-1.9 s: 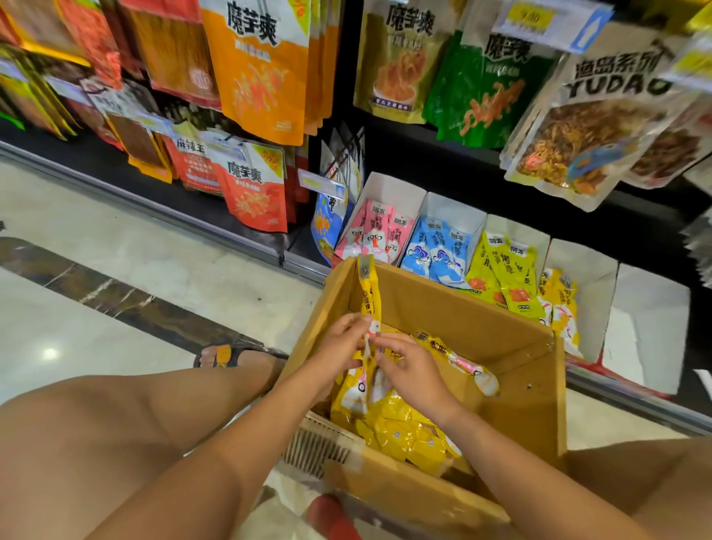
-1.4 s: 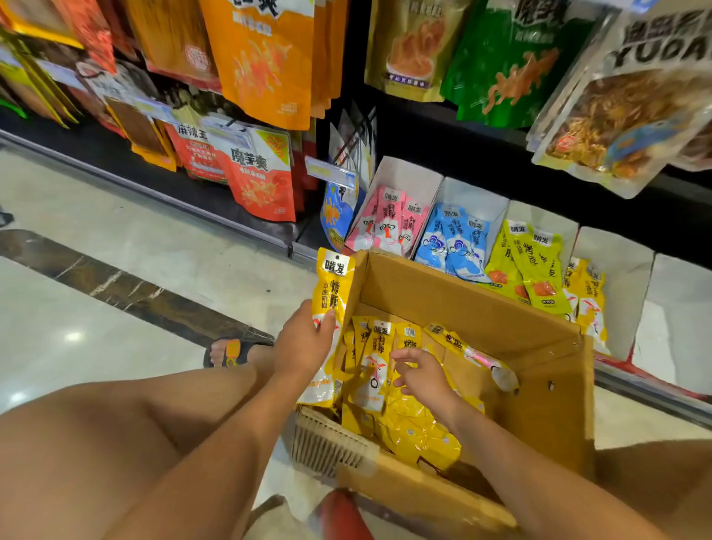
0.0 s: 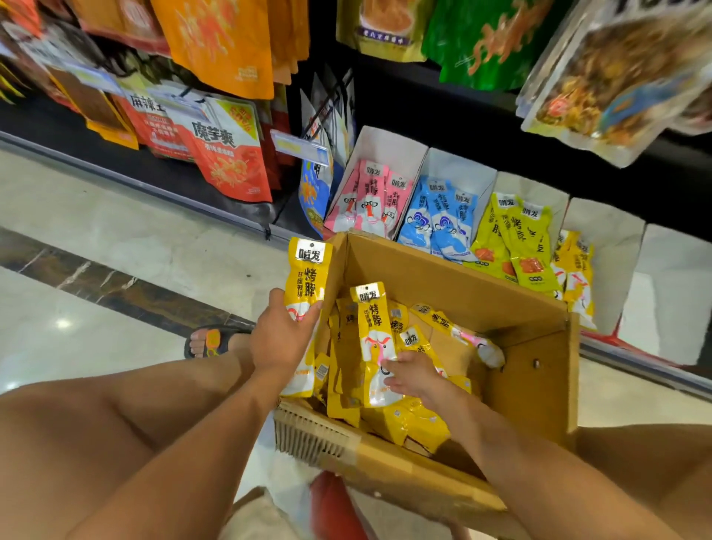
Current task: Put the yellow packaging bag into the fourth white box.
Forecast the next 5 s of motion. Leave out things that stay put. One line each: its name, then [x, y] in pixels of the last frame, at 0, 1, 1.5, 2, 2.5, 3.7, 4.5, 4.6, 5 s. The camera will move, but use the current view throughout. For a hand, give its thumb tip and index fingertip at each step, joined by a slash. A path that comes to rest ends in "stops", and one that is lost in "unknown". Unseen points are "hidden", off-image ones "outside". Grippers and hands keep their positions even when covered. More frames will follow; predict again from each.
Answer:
yellow snack packet: [303, 316] [447, 238] [488, 217] [496, 220] [482, 236] [475, 235] [503, 242] [505, 243] [574, 243]
yellow snack packet: [376, 344] [579, 291] [590, 274] [573, 267] [638, 247] [578, 263] stops
left hand: [317, 300]/[289, 303] [488, 224]/[453, 215] [570, 192]/[511, 190] [548, 203]/[537, 203] [510, 229]/[503, 219] [489, 232]/[494, 216] [519, 239]/[514, 226] [522, 243]/[515, 229] [506, 258]/[507, 235]
right hand: [380, 363]/[392, 358] [528, 327]/[534, 327] [538, 318]/[549, 315] [540, 297]/[556, 304] [610, 273]/[617, 282] [570, 280]/[574, 276] [504, 263]/[529, 226] [503, 264]/[530, 228] [559, 248]/[582, 234]

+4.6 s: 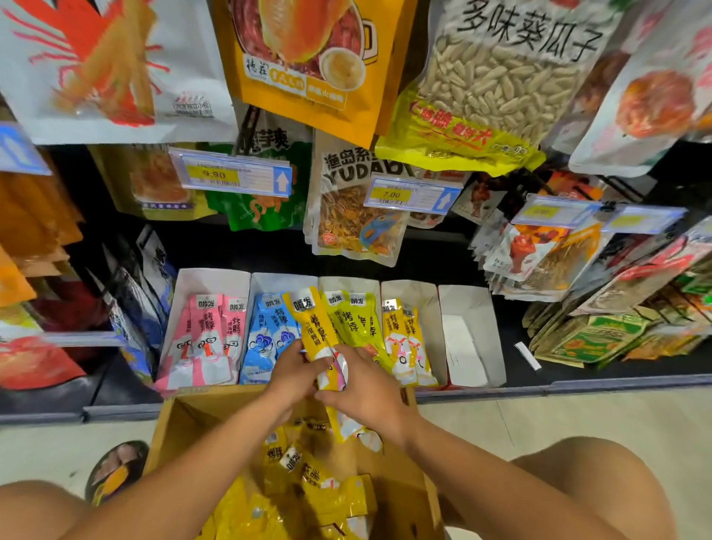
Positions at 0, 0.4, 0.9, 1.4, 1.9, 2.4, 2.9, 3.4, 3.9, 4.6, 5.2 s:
yellow snack packet: [325, 359] [382, 333] [428, 339] [416, 341] [418, 342] [417, 338] [418, 348] stops
yellow snack packet: hidden hidden hidden hidden hidden hidden hidden hidden outside outside [272, 518]
left hand: [332, 360]/[325, 348] [326, 375]/[325, 350] [319, 411]/[311, 373] [321, 417]/[312, 372] [322, 418]/[312, 372] [319, 411]/[311, 373] [303, 443]/[300, 400] outside/[235, 501] outside outside outside/[263, 495]
right hand: [315, 393]/[333, 346] [364, 351]/[381, 328] [415, 343]/[425, 335] [409, 345]/[415, 338] [407, 350]/[419, 340] [396, 361]/[409, 345] [377, 403]/[379, 362] [334, 504]/[335, 456] outside/[291, 538] [282, 534]/[283, 517] [280, 496]/[271, 494]

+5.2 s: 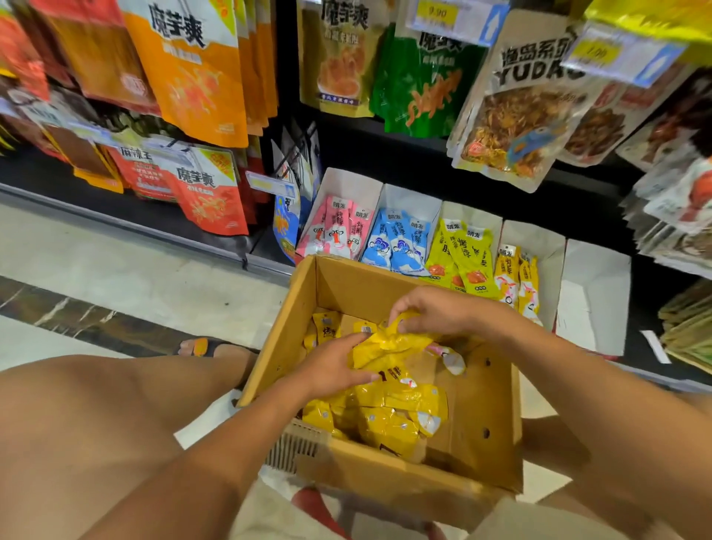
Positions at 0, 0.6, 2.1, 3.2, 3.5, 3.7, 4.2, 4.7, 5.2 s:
yellow snack packet: [384, 349] [311, 317] [282, 319] [371, 233] [398, 224] [401, 215] [399, 222] [421, 246] [451, 238]
yellow snack packet: [326, 334] [326, 334] [331, 355] [445, 235] [459, 235] [448, 244] [486, 250] [501, 242] [509, 226]
left hand: [378, 375]/[375, 337] [316, 318]/[313, 329] [284, 308]/[276, 310] [385, 222]/[373, 203] [421, 210]/[412, 202] [418, 202]/[414, 197] [411, 212]/[410, 205] [427, 247]/[428, 245] [420, 216]/[415, 260]
right hand: [398, 329]/[389, 328] [395, 351]/[395, 320] [329, 362]/[341, 367] [452, 261]/[452, 253] [466, 237]/[468, 242] [456, 240]/[455, 248] [468, 238]/[459, 250] [470, 234]/[465, 236] [477, 220]/[476, 232]

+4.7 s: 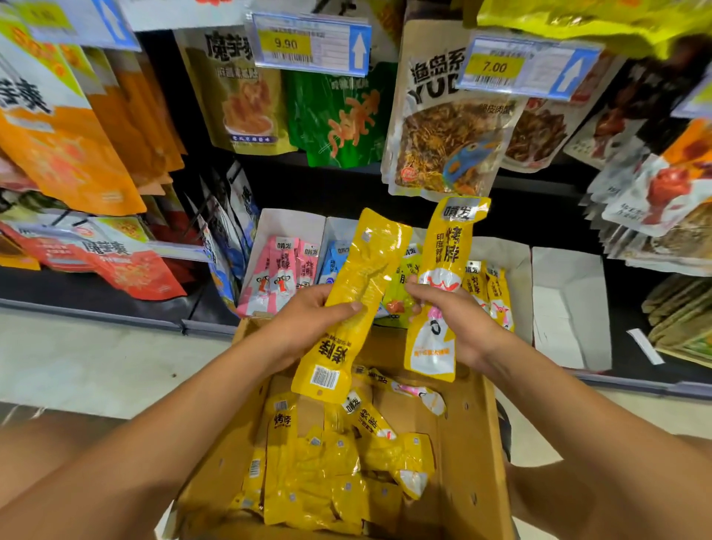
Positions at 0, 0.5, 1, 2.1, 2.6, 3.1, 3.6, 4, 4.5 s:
yellow snack packet: [353, 305] [385, 292] [362, 306] [379, 314] [396, 310] [395, 307] [394, 309] [399, 311] [444, 308]
yellow snack packet: [443, 288] [450, 268] [424, 272] [431, 308] [522, 289] [476, 297] stops
left hand: [357, 307]/[361, 303] [342, 274]/[345, 326] [321, 314]/[349, 337] [396, 313]/[395, 303] [408, 311]/[407, 304] [404, 306]/[404, 294] [401, 308]/[401, 297] [404, 305]/[407, 294] [455, 302]/[434, 286]
right hand: [404, 285]/[403, 285] [407, 272]/[418, 274] [381, 296]/[383, 276] [427, 312]/[416, 305] [515, 288]/[538, 291] [477, 303]/[482, 304] [466, 318]/[473, 297] [478, 308]/[486, 290] [442, 347]/[464, 298]

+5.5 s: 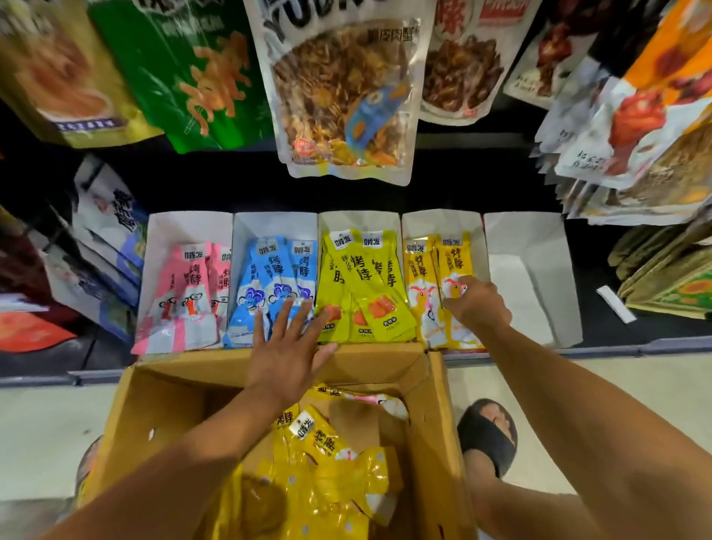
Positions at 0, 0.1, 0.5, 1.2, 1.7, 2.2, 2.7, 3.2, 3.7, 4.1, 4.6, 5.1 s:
yellow snack packet: hidden hidden hidden hidden hidden hidden [292, 521] [269, 523] [224, 499] outside outside outside
left hand: [332, 344]/[329, 309] [333, 345]/[328, 309] [331, 344]/[325, 309] [264, 475]/[262, 417] outside outside outside outside outside/[157, 528] outside outside/[37, 538] [62, 530]/outside
right hand: [441, 298]/[456, 280] [435, 302]/[454, 284] [436, 303]/[458, 288] [363, 407]/[376, 358] [307, 528]/[309, 467] outside/[270, 490] [281, 500]/[304, 463] [260, 485]/[261, 496] [223, 449]/[231, 448] [121, 492]/[114, 485] [221, 493]/[232, 442] [299, 526]/[296, 485]

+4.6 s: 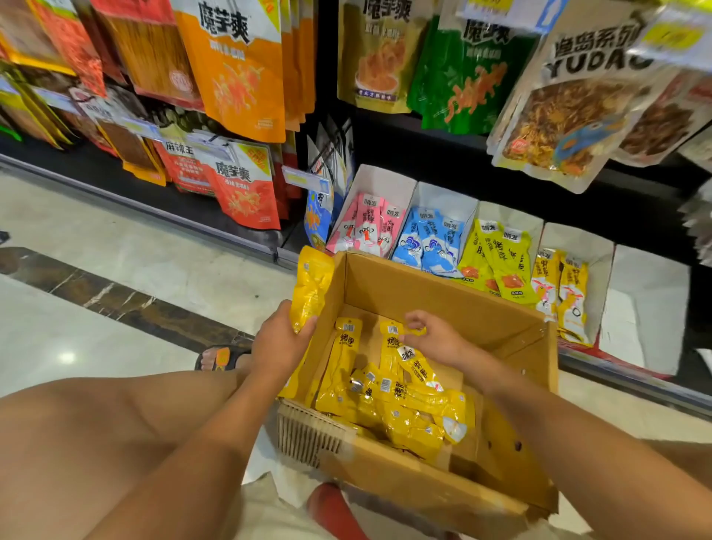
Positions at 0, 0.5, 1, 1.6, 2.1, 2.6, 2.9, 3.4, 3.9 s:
yellow snack packet: [305, 317] [302, 328] [302, 319] [301, 328] [368, 265] [447, 250] [470, 269] [490, 236] [446, 271]
yellow snack packet: [409, 414] [409, 414] [409, 410] [417, 386] [507, 301] [539, 292] [534, 278] [545, 252] [528, 256]
left hand: [315, 315]/[301, 314] [311, 317]/[288, 324] [310, 319]/[284, 330] [311, 318]/[286, 328] [384, 257]/[372, 250] [457, 250]/[460, 233] [475, 275]/[483, 253] [441, 237]/[455, 291] [430, 259]/[432, 266]
right hand: [399, 338]/[403, 318] [405, 405]/[403, 383] [418, 401]/[410, 377] [405, 379]/[417, 362] [473, 275]/[482, 266] [513, 266]/[506, 259] [504, 247]/[495, 246] [507, 246]/[516, 235] [493, 281]/[490, 257]

